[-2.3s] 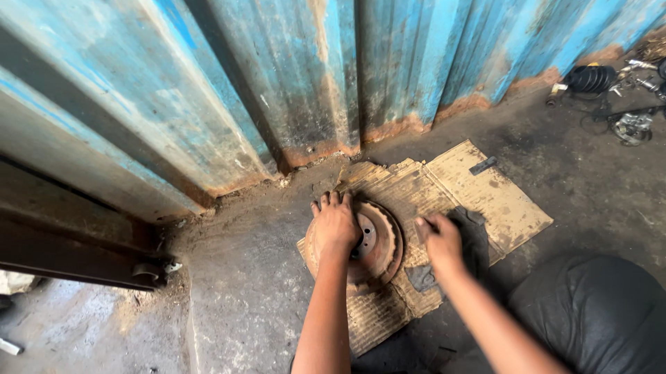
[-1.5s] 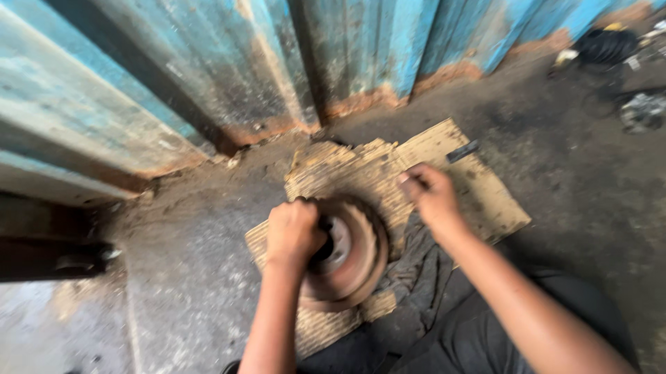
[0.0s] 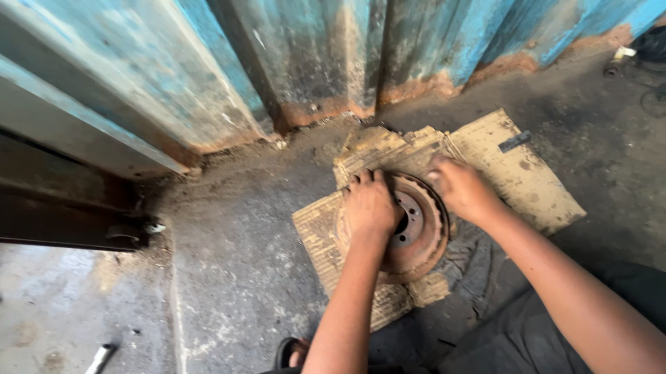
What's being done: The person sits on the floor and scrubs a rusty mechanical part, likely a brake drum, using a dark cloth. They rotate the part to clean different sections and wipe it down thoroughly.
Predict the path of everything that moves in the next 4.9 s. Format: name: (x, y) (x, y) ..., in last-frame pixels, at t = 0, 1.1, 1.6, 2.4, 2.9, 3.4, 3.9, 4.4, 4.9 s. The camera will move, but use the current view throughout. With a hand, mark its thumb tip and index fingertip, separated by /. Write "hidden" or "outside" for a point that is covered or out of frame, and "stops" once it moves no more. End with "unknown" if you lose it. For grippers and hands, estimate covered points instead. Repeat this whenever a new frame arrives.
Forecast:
rusty brake drum: (393, 225) (397, 228) (394, 219) (400, 226) (397, 225) (397, 224) (393, 221) (380, 226) (368, 226)
small brown sandpaper piece: (432, 178) (425, 184) (429, 185) (430, 183) (423, 182) (424, 187) (437, 187) (414, 184) (418, 222)
left hand: (388, 204)/(377, 176) (393, 206)/(376, 176) (389, 195)/(381, 169) (393, 199)/(383, 172) (391, 197)/(382, 170) (388, 196)/(380, 167) (388, 196)/(379, 170) (361, 200)/(353, 177) (345, 200)/(333, 178)
right hand: (442, 176)/(432, 167) (422, 189)/(424, 177) (430, 187)/(430, 172) (431, 189)/(430, 177) (433, 186)/(424, 174) (440, 198)/(428, 183) (437, 192)/(435, 181) (411, 188)/(415, 180) (416, 221)/(418, 215)

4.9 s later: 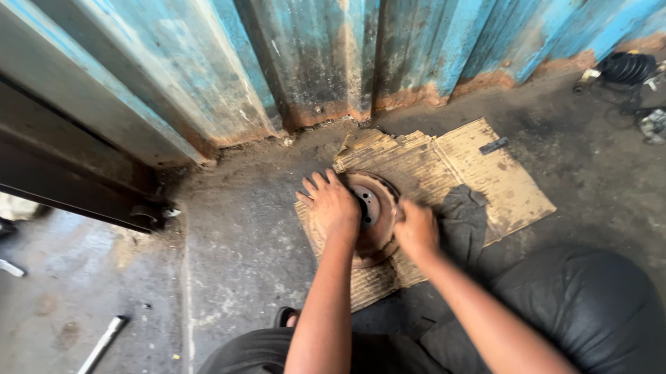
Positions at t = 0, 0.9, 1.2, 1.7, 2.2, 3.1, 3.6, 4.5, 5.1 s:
small brown sandpaper piece: (400, 211) (396, 208) (386, 189) (390, 198) (389, 203) (398, 214) (404, 221) (408, 162) (439, 175)
left hand: (336, 191)/(327, 173) (336, 187)/(328, 174) (338, 188)/(332, 180) (339, 187)/(327, 170) (343, 190)/(334, 155) (341, 188)/(332, 166) (342, 190)/(334, 168) (284, 117)/(250, 98) (354, 197)/(355, 166)
right hand: (397, 209)/(399, 205) (400, 212)/(403, 204) (389, 189)/(395, 184) (394, 193)/(401, 184) (393, 201)/(398, 197) (417, 224)/(412, 223) (418, 236)/(411, 226) (427, 177)/(431, 164) (431, 250)/(434, 230)

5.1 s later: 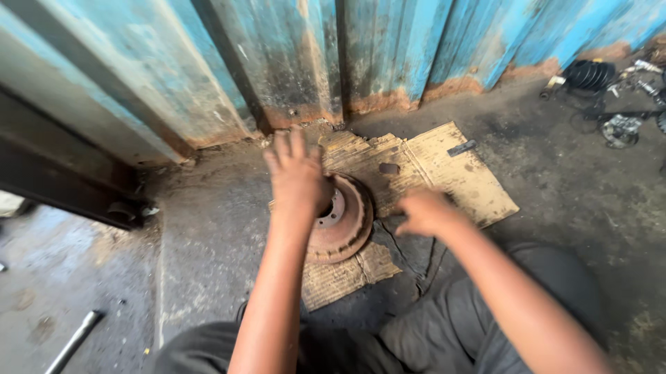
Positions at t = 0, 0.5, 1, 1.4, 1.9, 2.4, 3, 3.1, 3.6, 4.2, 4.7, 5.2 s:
rusty brake drum: (331, 215) (331, 215) (331, 215) (331, 215) (331, 215) (331, 215) (331, 215) (331, 215) (331, 215) (331, 215) (331, 215) (325, 193)
dark grey cloth: (416, 249) (426, 245) (421, 238) (445, 212) (388, 208) (381, 206) (376, 201) (376, 202) (375, 201) (366, 204) (418, 176) (372, 185)
left hand: (315, 180)/(316, 149) (394, 231)/(396, 207) (387, 225)/(391, 203) (401, 202)/(395, 205) (371, 185)/(367, 172) (349, 167)/(346, 165) (345, 165)/(345, 159) (346, 165)/(339, 155) (354, 166)/(348, 169) (334, 161)/(331, 162) (412, 213)/(408, 187) (306, 172)/(286, 167)
right hand: (399, 233)/(403, 213) (401, 216)/(406, 200) (392, 219)/(404, 209) (433, 186)/(434, 186) (377, 180)/(380, 172) (378, 172)/(377, 172) (378, 166)/(376, 160) (378, 166)/(372, 163) (376, 169)/(375, 171) (384, 202)/(381, 199) (408, 163)/(404, 154) (376, 200)/(375, 193)

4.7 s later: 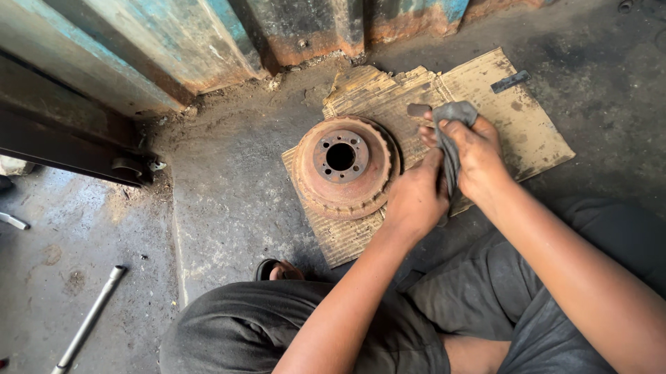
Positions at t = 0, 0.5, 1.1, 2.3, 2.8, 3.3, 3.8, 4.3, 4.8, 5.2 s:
rusty brake drum: (344, 165) (339, 156) (317, 154) (313, 149) (313, 154) (311, 166) stops
dark grey cloth: (451, 140) (395, 149) (389, 152) (396, 165) (386, 171) (385, 197) (373, 201) (359, 211) (346, 221) (324, 210)
left hand: (441, 183)/(438, 154) (323, 133)/(302, 127) (318, 136)/(293, 126) (327, 150)/(296, 106) (324, 141)/(284, 106) (275, 111)/(231, 108) (204, 116)/(174, 109) (191, 116)/(163, 106) (166, 129)/(137, 120) (111, 145)/(98, 126)
right hand: (441, 125)/(437, 113) (400, 166)/(400, 159) (391, 145)/(387, 139) (387, 138)/(374, 129) (397, 195)/(392, 176) (394, 217)/(393, 216) (356, 228)/(365, 223) (285, 168)/(294, 154) (340, 247)/(360, 231) (282, 186)/(314, 170)

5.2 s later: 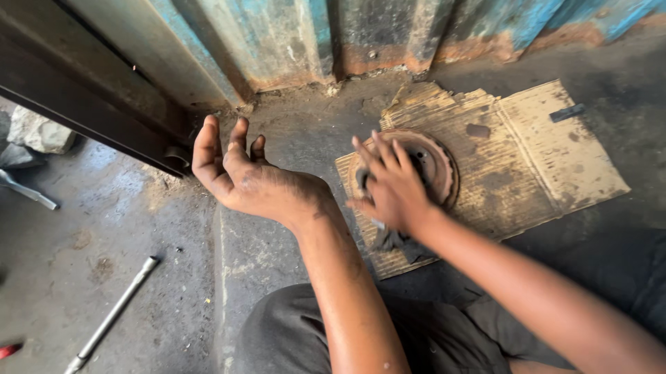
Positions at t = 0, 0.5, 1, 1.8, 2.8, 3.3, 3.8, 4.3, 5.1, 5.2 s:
rusty brake drum: (414, 171) (414, 171) (414, 171) (402, 181) (391, 184) (397, 175) stops
dark grey cloth: (387, 231) (396, 168) (600, 193) (512, 181) (496, 192) (463, 232) (448, 231) (423, 240) (426, 251) (428, 250)
left hand: (227, 149)/(211, 127) (227, 158)/(221, 137) (336, 120)/(344, 104) (409, 148)/(391, 133) (387, 154)/(373, 121) (342, 128)/(331, 109) (212, 133)/(211, 113) (257, 121)/(261, 108) (414, 199)/(395, 145) (413, 201)/(393, 148)
right hand: (347, 202)/(376, 189) (447, 162)/(444, 139) (539, 163)/(541, 155) (460, 200)/(456, 194) (436, 230)/(444, 217) (380, 258)/(389, 255) (360, 250)/(368, 239) (347, 231)/(348, 221) (346, 239)/(354, 217) (349, 240)/(356, 218)

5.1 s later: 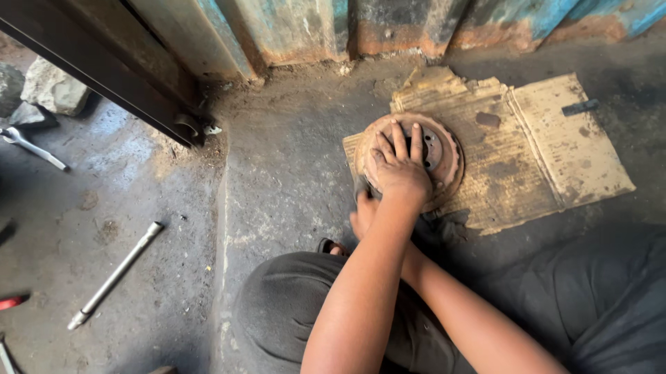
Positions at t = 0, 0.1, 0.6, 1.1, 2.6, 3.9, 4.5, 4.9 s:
rusty brake drum: (412, 161) (412, 160) (412, 159) (412, 168) (415, 168) (420, 176) (424, 173) (430, 168)
dark grey cloth: (435, 230) (437, 229) (429, 229) (478, 210) (512, 150) (587, 142) stops
left hand: (428, 178)/(415, 123) (427, 180)/(413, 125) (429, 174)/(413, 120) (448, 170)/(429, 136) (445, 168)/(426, 170) (431, 201)/(400, 131) (438, 204)/(420, 129) (454, 190)/(420, 124)
right hand: (357, 213)/(367, 192) (360, 214)/(369, 194) (363, 225)/(374, 213) (510, 194)/(520, 190) (530, 156)/(529, 159) (486, 132)/(489, 123) (475, 132)/(473, 118) (471, 130)/(475, 121)

